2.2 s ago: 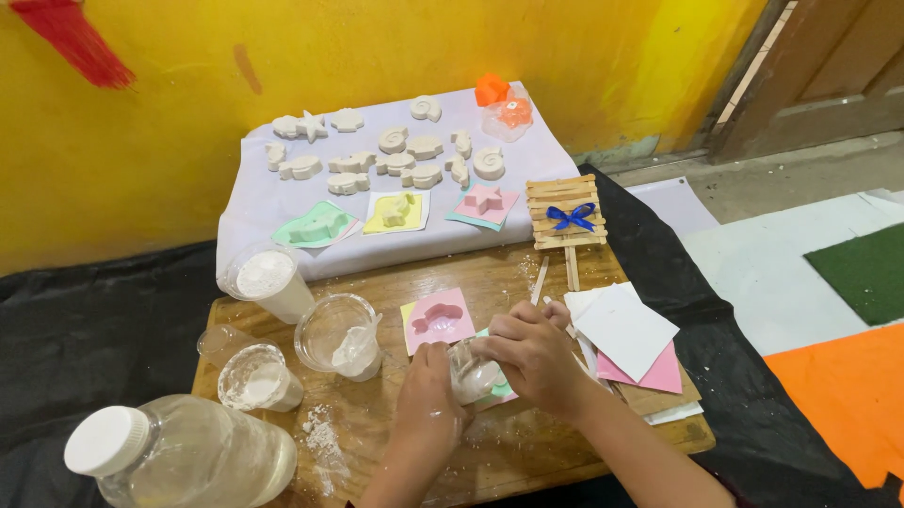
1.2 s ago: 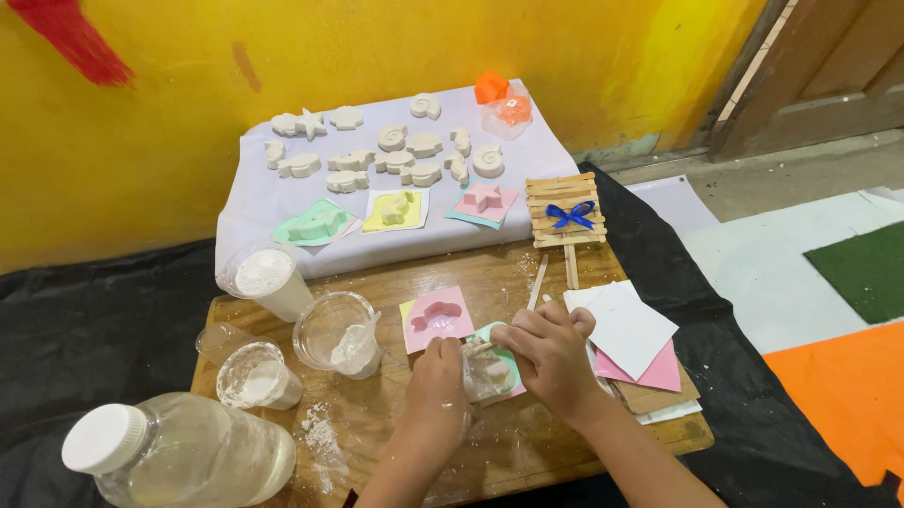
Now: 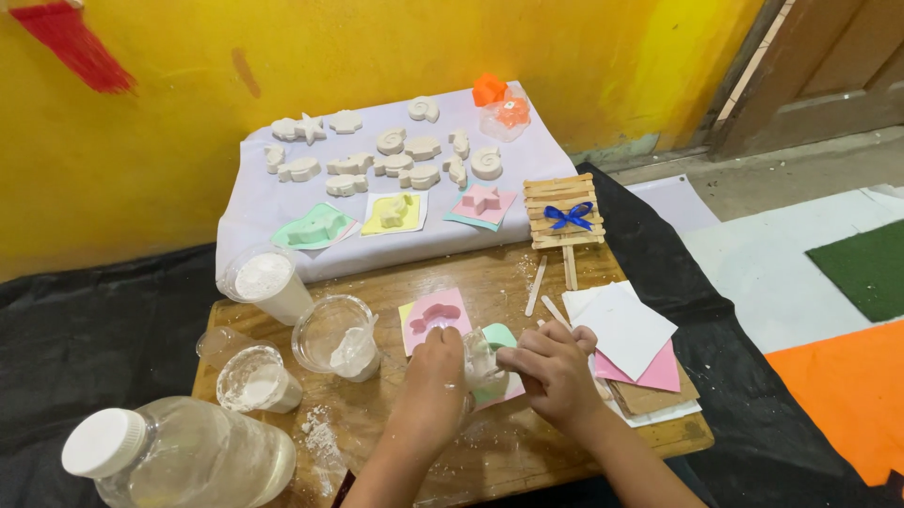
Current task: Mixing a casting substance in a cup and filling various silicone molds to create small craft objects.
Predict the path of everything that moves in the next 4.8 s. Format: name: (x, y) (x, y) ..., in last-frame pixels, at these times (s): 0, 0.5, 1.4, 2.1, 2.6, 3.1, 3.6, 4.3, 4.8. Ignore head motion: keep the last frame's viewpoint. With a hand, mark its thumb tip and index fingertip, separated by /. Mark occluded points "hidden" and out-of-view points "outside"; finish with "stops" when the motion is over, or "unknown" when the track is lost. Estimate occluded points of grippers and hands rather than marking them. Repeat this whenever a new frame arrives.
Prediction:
small clear plastic mixing cup: (482, 363) (483, 363) (491, 367) (491, 363) (501, 361) stops
metal spoon: (493, 371) (495, 371) (503, 347) (506, 362) (512, 344) (511, 347) (516, 335) (522, 353) (529, 352)
left hand: (447, 398)/(460, 369) (459, 397)/(456, 360) (444, 385)/(456, 353) (449, 391)/(470, 354) (454, 360)/(475, 349) (453, 404)/(474, 335) (457, 381)/(482, 332) (458, 360)/(487, 322) (451, 375)/(488, 331)
right hand: (525, 354)/(502, 369) (523, 360)/(502, 370) (533, 345)/(509, 344) (526, 356)/(511, 361) (540, 347)/(519, 340) (532, 346)/(516, 346) (540, 338)/(524, 334) (548, 349)/(531, 348) (552, 358)/(541, 352)

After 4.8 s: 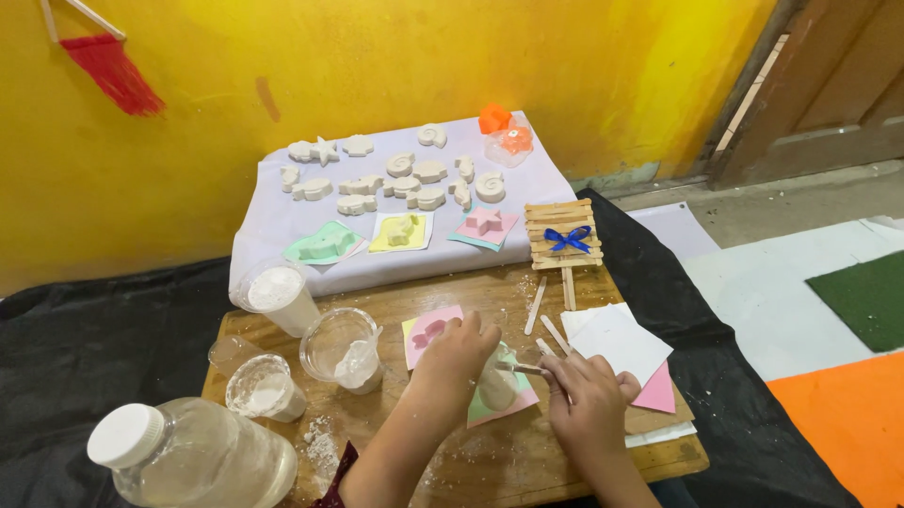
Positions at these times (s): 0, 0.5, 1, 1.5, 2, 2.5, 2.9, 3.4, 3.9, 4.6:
small clear plastic mixing cup: (499, 380) (495, 380) (493, 380) (494, 377) (494, 378) (486, 377) (494, 378) (500, 382) (491, 381) (474, 375)
left hand: (449, 390)/(485, 347) (447, 413)/(485, 352) (446, 420)/(482, 350) (444, 401)/(478, 353) (438, 381)/(478, 345) (427, 389)/(470, 350) (443, 408)/(490, 348) (458, 376)/(489, 350) (449, 374)/(480, 349) (464, 376)/(467, 343)
right hand: (547, 375)/(536, 369) (543, 377)/(537, 379) (538, 377)/(535, 382) (517, 367)/(514, 361) (551, 379)/(546, 381) (554, 388)/(550, 382) (549, 390)/(546, 386) (539, 383)/(535, 375) (549, 393)/(545, 389) (536, 385)/(534, 382)

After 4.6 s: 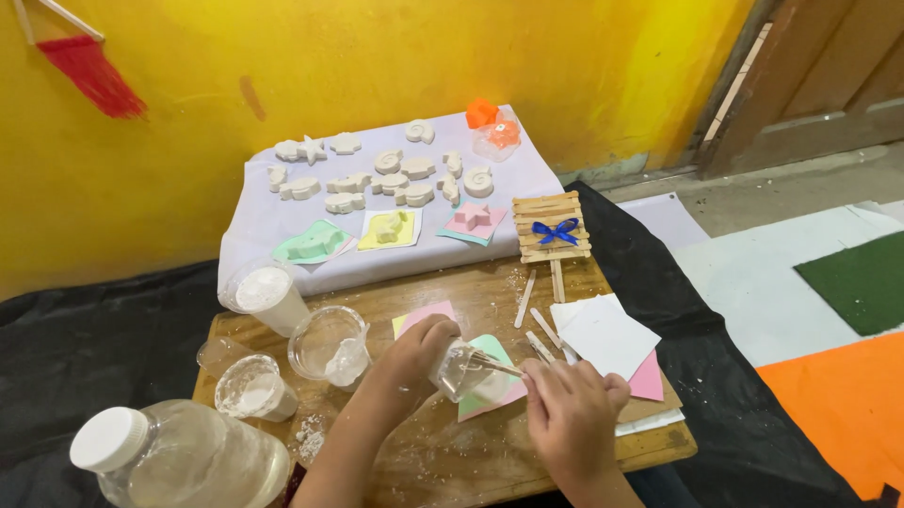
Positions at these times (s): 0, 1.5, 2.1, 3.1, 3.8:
small clear plastic mixing cup: (462, 370) (465, 373) (475, 371) (438, 374) (380, 410)
metal spoon: (500, 367) (471, 380) (489, 366) (507, 373) (395, 398)
left hand: (453, 371)/(455, 338) (451, 385)/(461, 344) (443, 368)/(461, 354) (442, 402)/(426, 355) (403, 425)/(368, 389)
right hand: (524, 377)/(521, 375) (499, 381)/(481, 384) (526, 369)/(505, 365) (558, 376)/(532, 377) (408, 391)/(392, 391)

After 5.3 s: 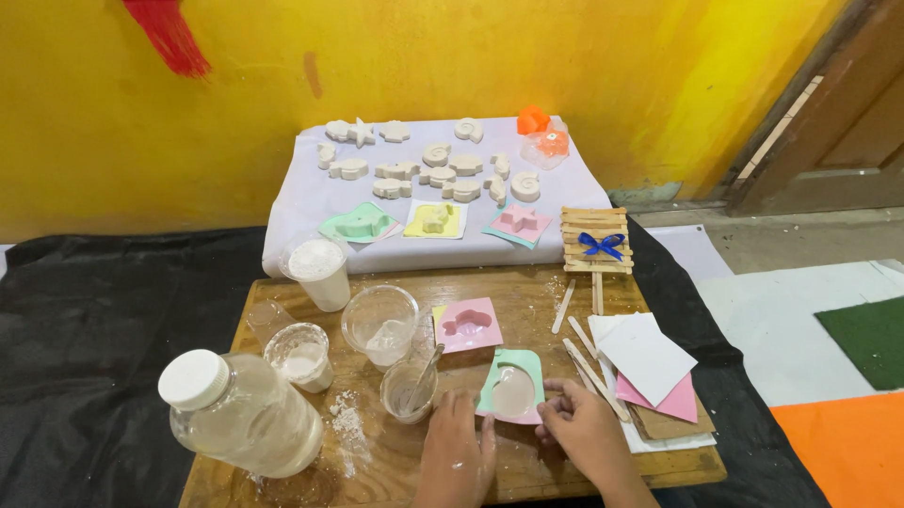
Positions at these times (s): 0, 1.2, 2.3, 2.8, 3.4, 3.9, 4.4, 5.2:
mint green silicone mold with round cavity: (513, 388) (522, 384) (520, 379) (524, 377) (524, 375) (534, 365) (532, 331) (528, 315)
left hand: (489, 420)/(479, 398) (500, 427)/(499, 409) (499, 408)/(469, 364) (511, 414)/(474, 369) (503, 413)/(467, 371) (510, 395)/(482, 357) (509, 363)/(488, 343) (494, 346)/(461, 328)
right hand: (544, 401)/(541, 383) (560, 388)/(559, 363) (555, 387)/(562, 354) (559, 379)/(563, 351) (562, 361)/(562, 340) (564, 343)/(559, 319) (562, 312)/(558, 291) (568, 297)/(565, 282)

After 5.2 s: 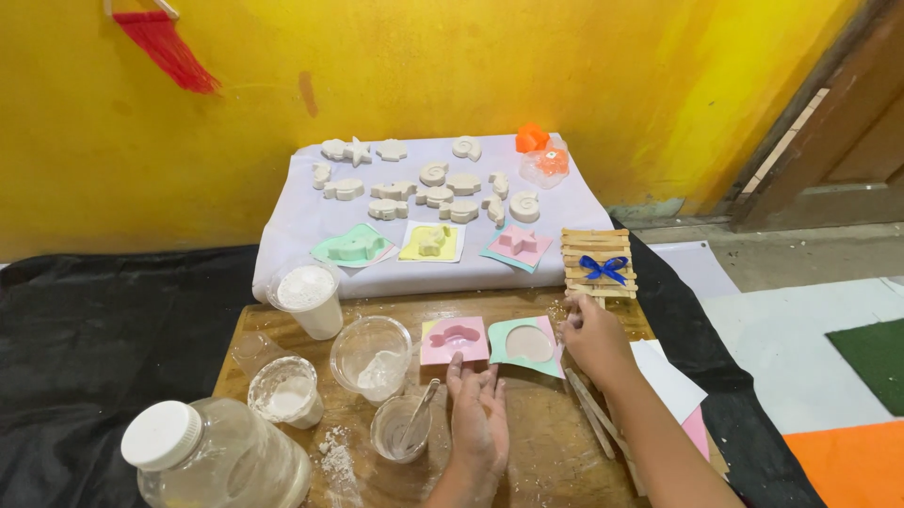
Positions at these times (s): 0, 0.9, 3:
left hand: (491, 378)/(458, 356) (499, 375)/(467, 354) (296, 481)/outside
right hand: (568, 325)/(565, 308) (553, 363)/(560, 338) (368, 393)/(404, 322)

